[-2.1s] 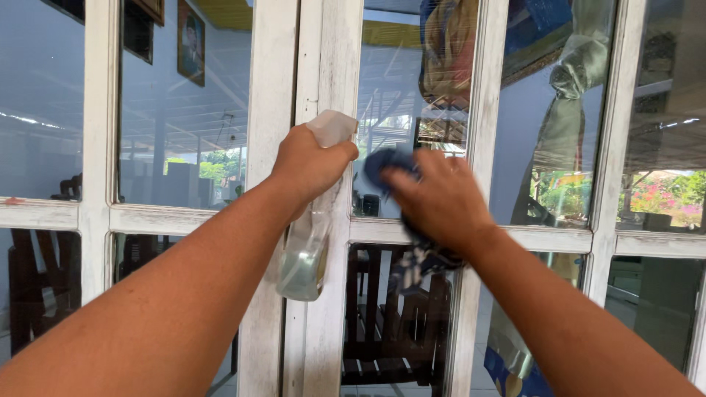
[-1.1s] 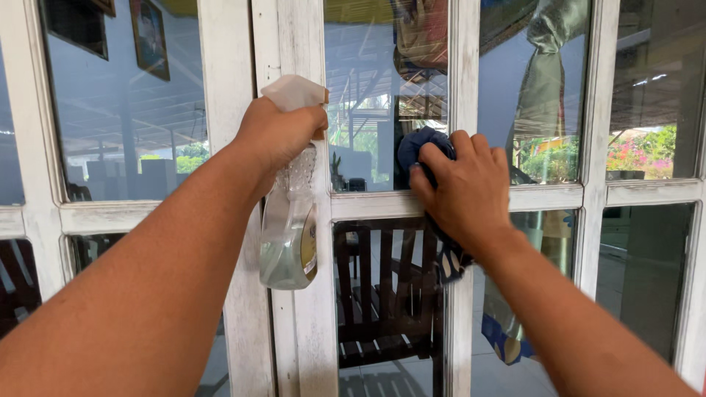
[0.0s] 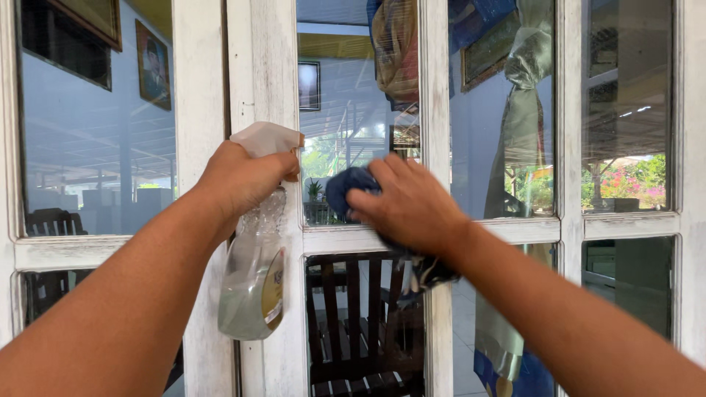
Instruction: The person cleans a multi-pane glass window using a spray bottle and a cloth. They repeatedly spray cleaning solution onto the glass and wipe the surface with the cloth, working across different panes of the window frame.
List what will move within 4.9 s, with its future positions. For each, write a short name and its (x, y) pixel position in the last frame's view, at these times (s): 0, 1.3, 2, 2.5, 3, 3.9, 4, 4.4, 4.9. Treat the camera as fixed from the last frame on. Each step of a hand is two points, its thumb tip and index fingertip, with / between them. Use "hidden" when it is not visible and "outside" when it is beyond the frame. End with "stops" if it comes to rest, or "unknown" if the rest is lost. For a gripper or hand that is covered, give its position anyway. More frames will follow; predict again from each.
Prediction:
clear plastic spray bottle: (258, 234) (246, 233) (262, 235) (256, 240) (268, 253) (265, 271) (263, 273) (268, 269) (257, 264)
dark blue patterned cloth: (381, 221) (325, 211) (356, 231) (398, 231) (413, 264) (358, 287) (417, 280) (325, 271) (319, 261)
left hand: (293, 163)/(300, 148) (282, 156)/(296, 140) (281, 153)/(291, 160) (280, 159)/(289, 154) (297, 176)/(284, 169) (305, 201)/(283, 189) (298, 204)/(282, 192) (297, 195)/(291, 187) (291, 191)/(288, 182)
right hand: (354, 214)/(359, 200) (302, 169)/(308, 149) (325, 187)/(318, 159) (377, 179)/(386, 159) (398, 206)/(406, 194) (346, 222)/(353, 210) (398, 219)/(403, 202) (309, 214)/(316, 196) (307, 205)/(317, 187)

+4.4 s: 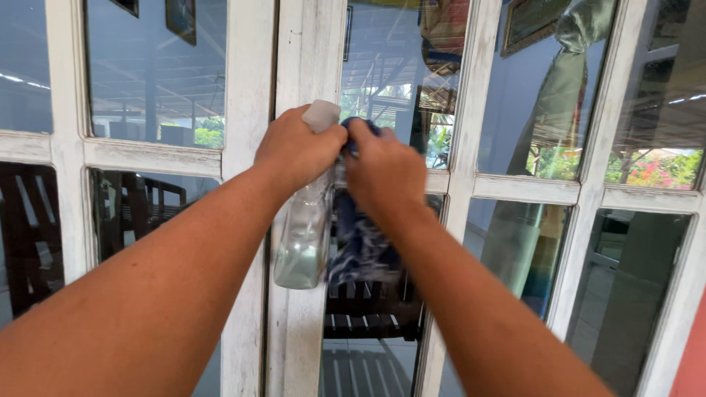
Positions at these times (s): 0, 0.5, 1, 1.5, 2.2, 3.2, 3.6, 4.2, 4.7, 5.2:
clear plastic spray bottle: (308, 202) (298, 197) (294, 196) (303, 177) (299, 172) (307, 64) (306, 20) outside (321, 2) (320, 24)
dark blue patterned cloth: (360, 210) (355, 200) (357, 193) (369, 175) (404, 97) (370, 83) (387, 46) (388, 48) outside (450, 20)
left hand: (340, 132)/(332, 125) (335, 127)/(330, 120) (331, 125)/(326, 121) (329, 98)/(322, 95) (334, 100)/(325, 108) outside outside outside outside outside
right hand: (348, 154)/(356, 136) (346, 145)/(358, 127) (349, 134)/(356, 110) (356, 115)/(367, 99) (404, 47)/(420, 27) (371, 84)/(351, 58) (374, 59)/(358, 12) (385, 63)/(363, 31) outside (458, 7)/outside

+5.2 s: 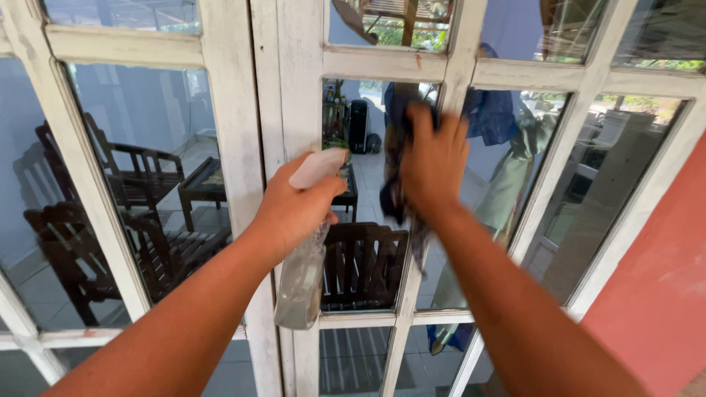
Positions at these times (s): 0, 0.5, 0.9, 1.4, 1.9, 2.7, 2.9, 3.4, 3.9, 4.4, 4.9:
clear plastic spray bottle: (306, 247) (287, 266) (283, 286) (308, 298) (357, 292) (432, 203) (431, 196) (418, 182) (418, 187) (423, 194) (419, 194)
dark blue patterned cloth: (406, 160) (379, 209) (345, 257) (368, 275) (468, 189) (469, 180) (461, 225) (517, 171) (531, 178) (525, 169) (504, 166)
left hand: (339, 180)/(344, 162) (320, 201)/(323, 186) (313, 227)/(317, 207) (343, 241)/(341, 230) (393, 236)/(393, 225) (462, 146)/(452, 128) (466, 142)/(458, 119) (454, 138)/(450, 118) (458, 141)/(454, 126) (462, 148)/(464, 123) (457, 151)/(455, 126)
right hand: (414, 144)/(413, 111) (378, 189)/(361, 172) (344, 259)/(325, 245) (358, 289)/(332, 270) (476, 175)/(482, 148) (458, 178)/(475, 144) (454, 228)/(463, 197) (526, 140)/(549, 116) (545, 133)/(563, 126) (524, 135)/(537, 122) (508, 135)/(523, 117)

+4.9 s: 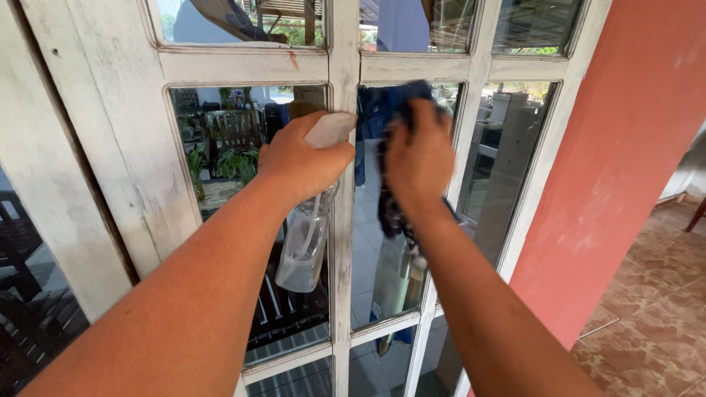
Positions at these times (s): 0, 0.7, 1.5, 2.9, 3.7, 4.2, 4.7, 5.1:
clear plastic spray bottle: (312, 210) (311, 220) (328, 263) (329, 266) (325, 263) (292, 282) (285, 291) (291, 337)
dark blue patterned cloth: (403, 160) (376, 173) (370, 234) (402, 193) (403, 162) (360, 144) (339, 187) (343, 303)
left hand: (346, 152)/(340, 121) (341, 159)/(338, 125) (358, 197)/(340, 167) (364, 202)/(353, 179) (352, 199)/(347, 177) (325, 215)/(302, 190) (320, 225)/(312, 210) (321, 274)/(318, 256)
right hand: (401, 125)/(412, 103) (381, 137)/(385, 113) (369, 233)/(367, 200) (407, 144)/(431, 122) (401, 147)/(418, 114) (362, 135)/(354, 101) (350, 181)/(341, 151) (348, 309)/(337, 284)

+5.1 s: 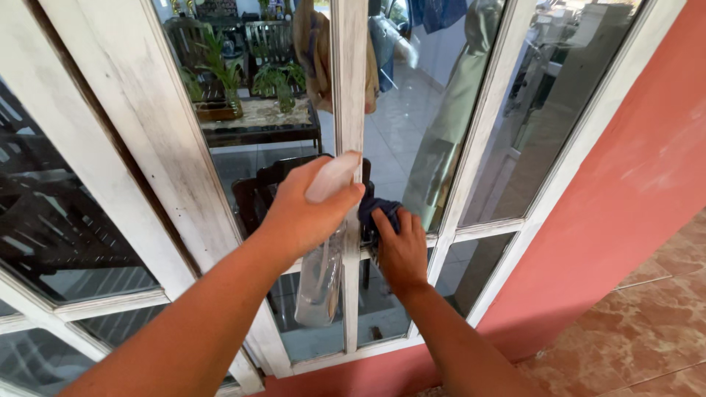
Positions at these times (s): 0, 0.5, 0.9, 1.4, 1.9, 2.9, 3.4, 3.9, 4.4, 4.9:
clear plastic spray bottle: (327, 245) (335, 264) (347, 273) (354, 269) (359, 264) (356, 257) (347, 258) (342, 260) (336, 262) (346, 275)
dark blue patterned cloth: (379, 223) (382, 221) (409, 171) (403, 216) (408, 236) (413, 193) (406, 172) (400, 177) (392, 216) (398, 214)
left hand: (361, 187)/(358, 169) (369, 209)/(362, 201) (382, 219)/(371, 208) (392, 216)/(381, 207) (397, 212)/(386, 202) (389, 206)/(374, 195) (382, 210)/(371, 198) (383, 210)/(372, 195) (373, 208)/(365, 198) (381, 220)/(373, 215)
right hand: (384, 229)/(375, 203) (378, 217)/(375, 192) (425, 164)/(428, 132) (409, 209)/(411, 185) (407, 237)/(416, 215) (417, 171)/(443, 154) (420, 142)/(445, 131) (406, 152)/(428, 138) (405, 192)/(425, 184) (386, 214)/(406, 206)

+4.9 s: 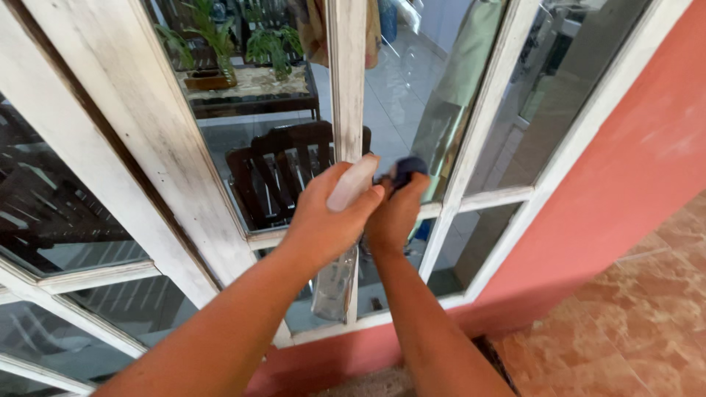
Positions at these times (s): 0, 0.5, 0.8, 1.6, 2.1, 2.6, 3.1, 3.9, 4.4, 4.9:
clear plastic spray bottle: (341, 248) (342, 240) (340, 231) (342, 174) (354, 138) (345, 137) (321, 137) (327, 137) (321, 180) (321, 201)
dark blue patterned cloth: (397, 185) (406, 156) (406, 197) (420, 160) (423, 158) (474, 2) (456, 29) (475, 34) (454, 89) (389, 137)
left hand: (379, 190)/(370, 184) (379, 181)/(369, 175) (375, 172)/(367, 165) (387, 96)/(374, 93) (401, 48)/(390, 42) (396, 32)/(377, 31) (371, 36)/(364, 34) (373, 38)/(366, 36) (364, 102)/(355, 102) (364, 129)/(354, 125)
right hand: (384, 185)/(406, 176) (398, 148)/(422, 132) (433, 162)/(460, 146) (423, 128)/(459, 114) (423, 129)/(454, 106) outside outside outside (431, 82)/(464, 39) (380, 138)/(398, 108)

